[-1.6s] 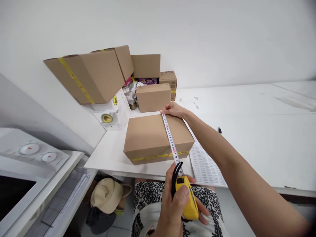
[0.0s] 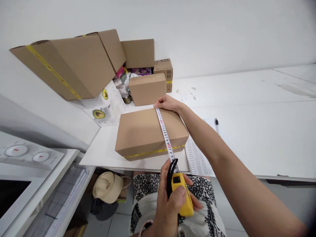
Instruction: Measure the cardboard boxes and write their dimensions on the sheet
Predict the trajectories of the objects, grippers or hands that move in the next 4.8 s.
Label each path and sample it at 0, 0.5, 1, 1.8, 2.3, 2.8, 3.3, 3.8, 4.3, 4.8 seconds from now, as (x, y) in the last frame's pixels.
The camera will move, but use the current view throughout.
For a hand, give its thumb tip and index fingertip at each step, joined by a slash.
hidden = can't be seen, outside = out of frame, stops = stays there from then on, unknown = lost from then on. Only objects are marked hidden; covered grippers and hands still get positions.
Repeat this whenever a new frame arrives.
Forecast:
yellow tape measure: (182, 194) (161, 182) (115, 163) (161, 214) outside outside outside outside (197, 213) (210, 170)
cardboard box with yellow tape: (151, 134) (151, 134) (150, 132) (159, 143) stops
left hand: (182, 182)/(172, 159) (160, 175)/(160, 168) (113, 163)/(109, 157) (166, 209)/(168, 190) (203, 230)/(204, 216) outside/(223, 211) outside/(208, 197) outside/(192, 190) (213, 234)/(194, 179) (222, 183)/(214, 150)
right hand: (152, 108)/(158, 106) (162, 82)/(165, 84) (189, 150)/(180, 133) (202, 105)/(196, 99) (174, 107)/(173, 108) (172, 114)/(175, 115) (172, 113)/(175, 115) (172, 114)/(176, 116) (219, 112)/(219, 112) (242, 141)/(238, 141)

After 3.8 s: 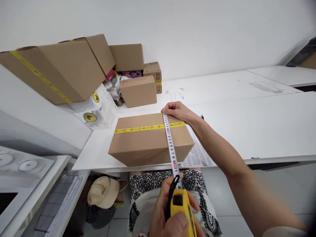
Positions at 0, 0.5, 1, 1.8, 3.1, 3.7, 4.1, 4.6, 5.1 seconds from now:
yellow tape measure: (182, 211) (185, 193) (197, 158) hidden (171, 125) stops
pen with black cap: (202, 118) (202, 118) (202, 118) (228, 103) (215, 98) stops
left hand: (183, 207)/(179, 174) (195, 204)/(182, 166) (205, 167)/(198, 141) (177, 126)/(177, 122) (193, 120)/(199, 119) stops
right hand: (161, 112)/(164, 114) (193, 106)/(194, 106) (220, 131)/(217, 132) (210, 110)/(209, 110) (201, 113)/(204, 114) stops

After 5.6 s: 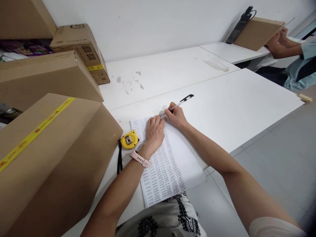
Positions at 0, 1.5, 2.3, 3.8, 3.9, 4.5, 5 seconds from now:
yellow tape measure: (129, 140) (129, 140) (129, 140) (129, 140) (129, 140) (129, 140) (128, 150)
pen with black cap: (180, 103) (180, 103) (181, 103) (181, 102) (180, 102) (164, 122) (164, 122)
left hand: (159, 124)/(165, 118) (159, 125)/(165, 118) (159, 124)/(165, 118) (159, 124)/(165, 118) (159, 124)/(165, 118) (153, 122)/(156, 115) (140, 141)/(133, 128)
right hand: (166, 111)/(170, 112) (167, 111)/(170, 112) (167, 111)/(170, 112) (168, 111)/(171, 111) (168, 110)/(171, 111) (173, 108)/(167, 100) (162, 116)/(157, 111)

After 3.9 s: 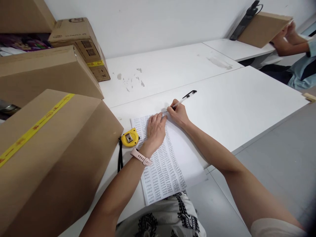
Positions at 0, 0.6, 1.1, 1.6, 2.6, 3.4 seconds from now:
yellow tape measure: (130, 138) (130, 138) (128, 148) (126, 164) outside outside
cardboard box with yellow tape: (51, 161) (51, 161) (51, 161) (16, 194) outside outside
pen with black cap: (182, 100) (165, 120) stops
left hand: (160, 123)/(166, 116) (154, 120)/(157, 113) (140, 139)/(133, 126) (136, 173)/(102, 157) outside unknown
right hand: (169, 109)/(172, 109) (174, 106)/(168, 98) (164, 114)/(158, 108) (134, 163)/(129, 159) (119, 114)/(129, 118) (105, 132)/(124, 134)

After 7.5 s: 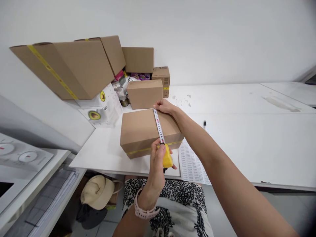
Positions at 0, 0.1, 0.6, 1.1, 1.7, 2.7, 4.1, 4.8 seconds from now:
yellow tape measure: (166, 157) (167, 157) (167, 157) (156, 161) (108, 162) (150, 194) (161, 195) (170, 200)
cardboard box with yellow tape: (151, 132) (151, 132) (151, 132) (151, 132) (152, 135) (138, 145) stops
left hand: (164, 143)/(165, 140) (165, 144)/(165, 140) (165, 144)/(164, 141) (159, 152)/(158, 146) (98, 158)/(107, 151) (143, 177)/(152, 176) (154, 179)/(162, 171) (176, 198)/(174, 180)
right hand: (152, 108)/(157, 109) (153, 108)/(157, 109) (153, 108)/(156, 109) (155, 97)/(159, 100) (184, 135)/(177, 134) (157, 116)/(149, 111) (148, 116)/(151, 124) (172, 104)/(170, 101)

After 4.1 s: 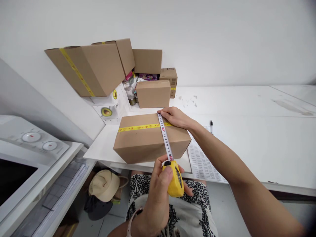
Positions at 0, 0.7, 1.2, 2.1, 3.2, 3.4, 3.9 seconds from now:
yellow tape measure: (174, 178) (182, 184) (217, 156) (202, 127) stops
pen with black cap: (211, 127) (211, 127) (211, 127) (210, 130) (233, 119) (233, 121) (230, 120)
left hand: (169, 164)/(173, 160) (188, 181)/(185, 168) (225, 163)/(213, 137) (205, 132)/(207, 130) stops
right hand: (159, 112)/(161, 120) (184, 101)/(182, 98) (229, 142)/(223, 140) (216, 125)/(213, 128) (214, 120)/(218, 122) (214, 121)/(219, 124) (214, 122)/(219, 125)

